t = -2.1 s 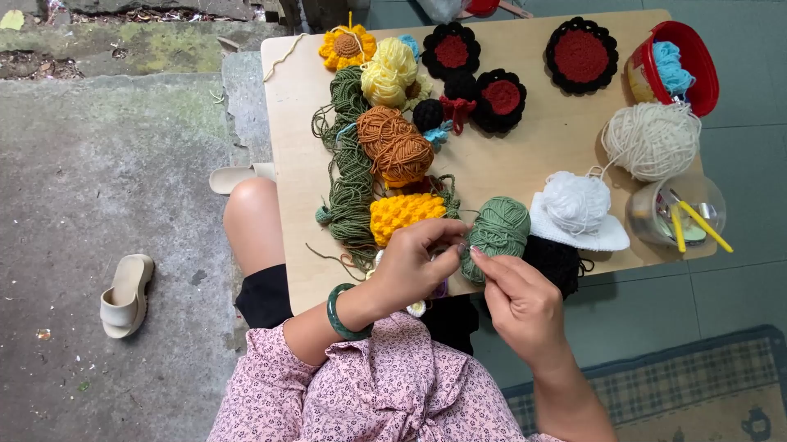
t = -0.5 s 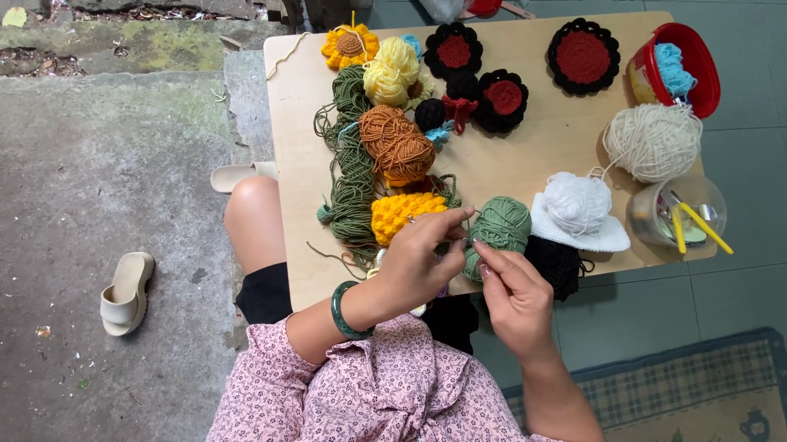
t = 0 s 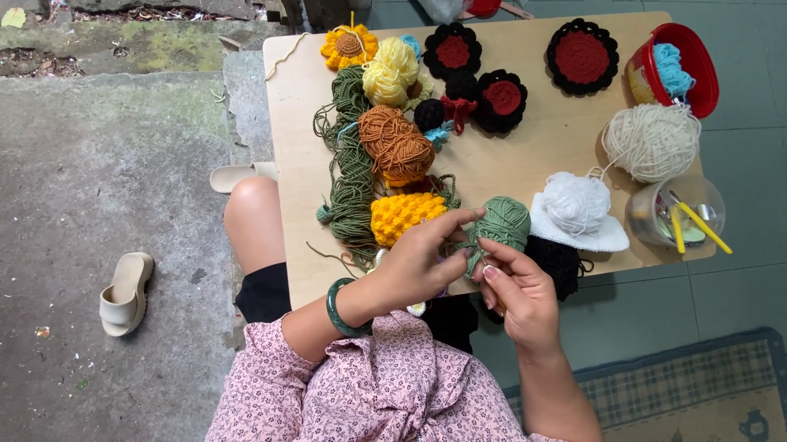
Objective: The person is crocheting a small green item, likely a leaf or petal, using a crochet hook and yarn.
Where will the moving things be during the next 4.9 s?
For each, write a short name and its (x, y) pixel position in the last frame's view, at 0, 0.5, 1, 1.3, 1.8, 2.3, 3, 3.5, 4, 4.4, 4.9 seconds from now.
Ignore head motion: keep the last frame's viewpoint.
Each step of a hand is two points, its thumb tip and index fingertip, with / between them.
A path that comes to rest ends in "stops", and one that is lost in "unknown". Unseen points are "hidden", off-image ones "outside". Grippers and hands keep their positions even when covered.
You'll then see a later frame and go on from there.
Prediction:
yellow-handled crochet hook: (492, 282) (485, 266) (482, 271) (482, 278) (487, 285) (489, 292) (487, 287) (486, 288) (488, 291) (495, 290) (494, 288)
left hand: (469, 253)/(478, 213) (470, 253)/(478, 214) (460, 251)/(474, 213) (459, 254)/(473, 228) (461, 258)/(477, 231) (459, 257)/(482, 238) (463, 257)/(482, 233) (457, 254)/(481, 237) (458, 255)/(482, 237) stops
right hand: (489, 271)/(484, 240) (481, 267)/(491, 241) (480, 270)/(479, 256) (483, 278)/(478, 267) (488, 283)/(482, 269) (489, 289)/(482, 274) (488, 288)/(484, 276) (487, 288)/(482, 276) (492, 292)/(483, 277) (495, 290)/(492, 272) (493, 289)/(490, 272)

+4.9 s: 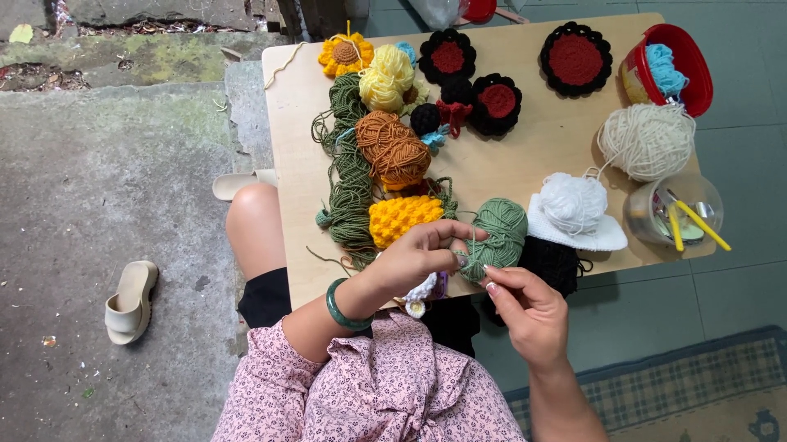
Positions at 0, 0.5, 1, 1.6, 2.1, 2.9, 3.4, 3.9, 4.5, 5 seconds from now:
yellow-handled crochet hook: (492, 287) (491, 284) (495, 285) (504, 272) (482, 280) (481, 279) (482, 279) (480, 282) (483, 274) (495, 270)
small green crochet piece: (461, 258) (460, 257) (457, 253) (462, 250) (463, 246) (469, 247) (473, 251) (461, 244) (465, 247) (470, 243)
left hand: (465, 257)/(485, 237) (465, 257)/(486, 237) (457, 254)/(481, 234) (462, 250)/(474, 211) (456, 249)/(464, 201) (465, 250)/(480, 221) (472, 252)/(495, 232) (457, 247)/(448, 187) (464, 252)/(459, 199) (472, 246)/(470, 205)
right hand: (491, 288)/(488, 272) (491, 285)/(488, 273) (496, 287)/(493, 273) (505, 269)/(490, 251) (484, 276)/(475, 245) (483, 274)/(476, 246) (486, 274)/(479, 247) (481, 274)/(474, 244) (483, 271)/(475, 245) (496, 267)/(485, 242)

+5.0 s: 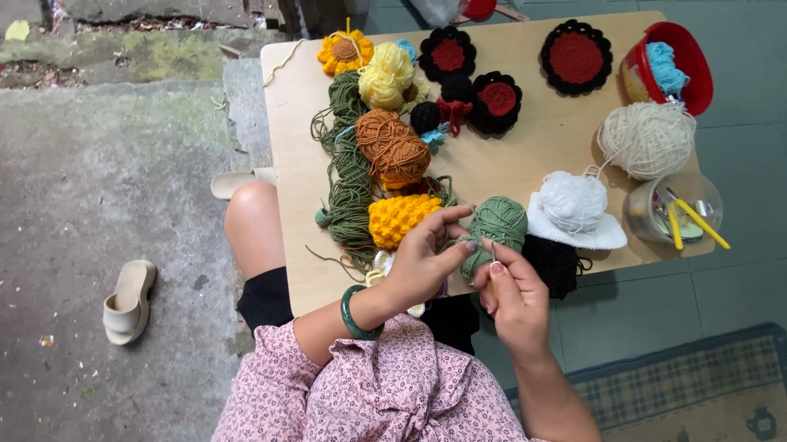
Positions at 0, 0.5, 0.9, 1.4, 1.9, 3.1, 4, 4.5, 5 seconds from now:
small green crochet piece: (470, 243) (467, 246) (471, 244) hidden hidden (471, 259) (457, 241) stops
left hand: (472, 246)/(470, 205) (465, 246)/(468, 213) (471, 256)/(479, 245) (469, 264)/(480, 251) (465, 273)/(484, 254) (467, 254)/(475, 244) (451, 239)/(461, 227) (453, 243)/(466, 230) (456, 243)/(469, 236)
right hand: (496, 266)/(485, 242) (474, 253)/(475, 242) (479, 253)/(472, 247) (485, 250)/(478, 262) (486, 252)/(478, 257) (477, 258)/(471, 246) (478, 262)/(478, 255) stops

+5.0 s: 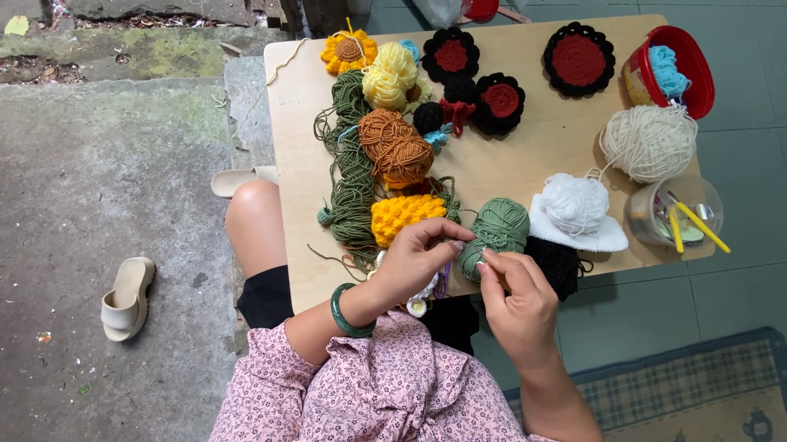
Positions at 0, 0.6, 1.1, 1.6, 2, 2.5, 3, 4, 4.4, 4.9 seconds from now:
yellow-handled crochet hook: (498, 277) (489, 291) (513, 298) (499, 303) (491, 295) (496, 293) (490, 292) (485, 292) (482, 284) (484, 290)
small green crochet piece: (460, 247) (468, 257) (490, 271) (471, 283) (467, 268) (467, 267) (463, 270) (462, 273) (467, 269) (473, 252)
left hand: (458, 244)/(472, 237) (469, 258)/(475, 227) (412, 238)/(417, 211) (451, 259)/(457, 262) (464, 265)/(473, 243) (467, 268)/(475, 241) (461, 269)/(473, 245) (457, 274)/(474, 246) (459, 266)/(477, 243) (471, 251)/(478, 239)
right hand: (485, 266)/(484, 256) (483, 272)/(479, 247) (511, 285)/(506, 261) (496, 291)/(488, 271) (484, 282)/(477, 261) (489, 278)/(483, 257) (484, 285)/(477, 266) (482, 289)/(473, 272) (488, 286)/(473, 269) (479, 262)/(472, 247)

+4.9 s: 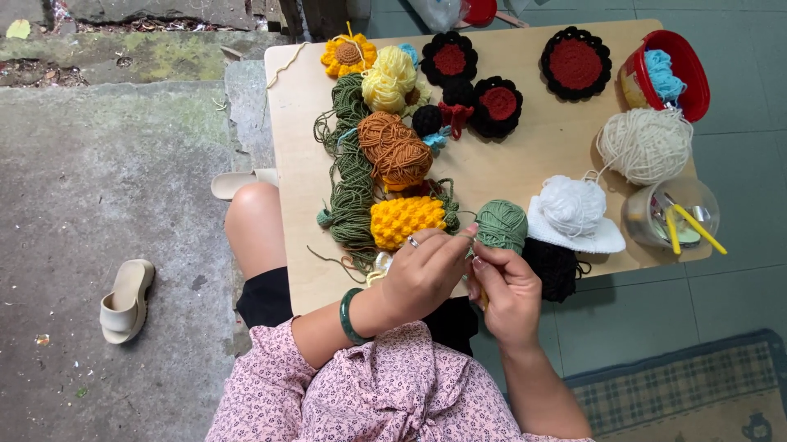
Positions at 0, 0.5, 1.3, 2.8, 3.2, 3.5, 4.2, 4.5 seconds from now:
yellow-handled crochet hook: (482, 290) (476, 270) (491, 282) (484, 279) (483, 275) (483, 279) (492, 292) (493, 287)
small green crochet piece: (471, 252) (462, 251) (469, 259) (456, 250) (457, 253) (454, 251) (467, 265) (467, 267)
left hand: (469, 250)/(476, 238) (460, 251)/(464, 218) (465, 255)/(480, 227) (460, 251)/(473, 229) (462, 258)/(472, 236) (458, 255)/(473, 231) (471, 270)/(476, 236) (463, 263)/(473, 239)
right hand: (477, 262)/(470, 247) (475, 266)/(468, 249) (491, 276)/(482, 253) (484, 276)/(480, 263) (481, 272)/(478, 261) (481, 277)/(477, 266) (486, 278)/(479, 254) (491, 280)/(483, 259)

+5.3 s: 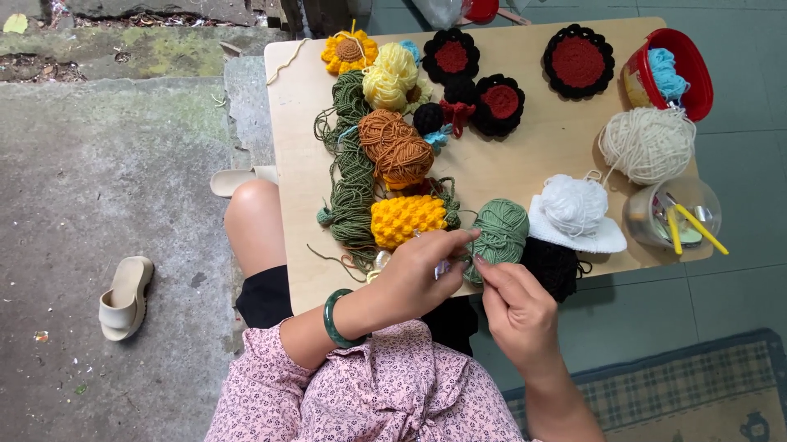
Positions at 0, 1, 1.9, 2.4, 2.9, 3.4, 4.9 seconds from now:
yellow-handled crochet hook: (482, 277) (479, 271) (481, 266) (483, 274) (483, 279) (485, 278) (496, 291)
left hand: (462, 264)/(477, 233) (462, 252)/(473, 222) (467, 253)/(478, 217) (463, 257)/(480, 221) (458, 255)/(478, 227) (464, 258)/(481, 225) (462, 262)/(482, 237)
right hand: (488, 279)/(476, 261) (482, 269)/(469, 250) (480, 267)/(480, 249) (485, 273)/(483, 262) (486, 279)/(481, 266) (487, 277)/(482, 265) (497, 288)/(491, 274)

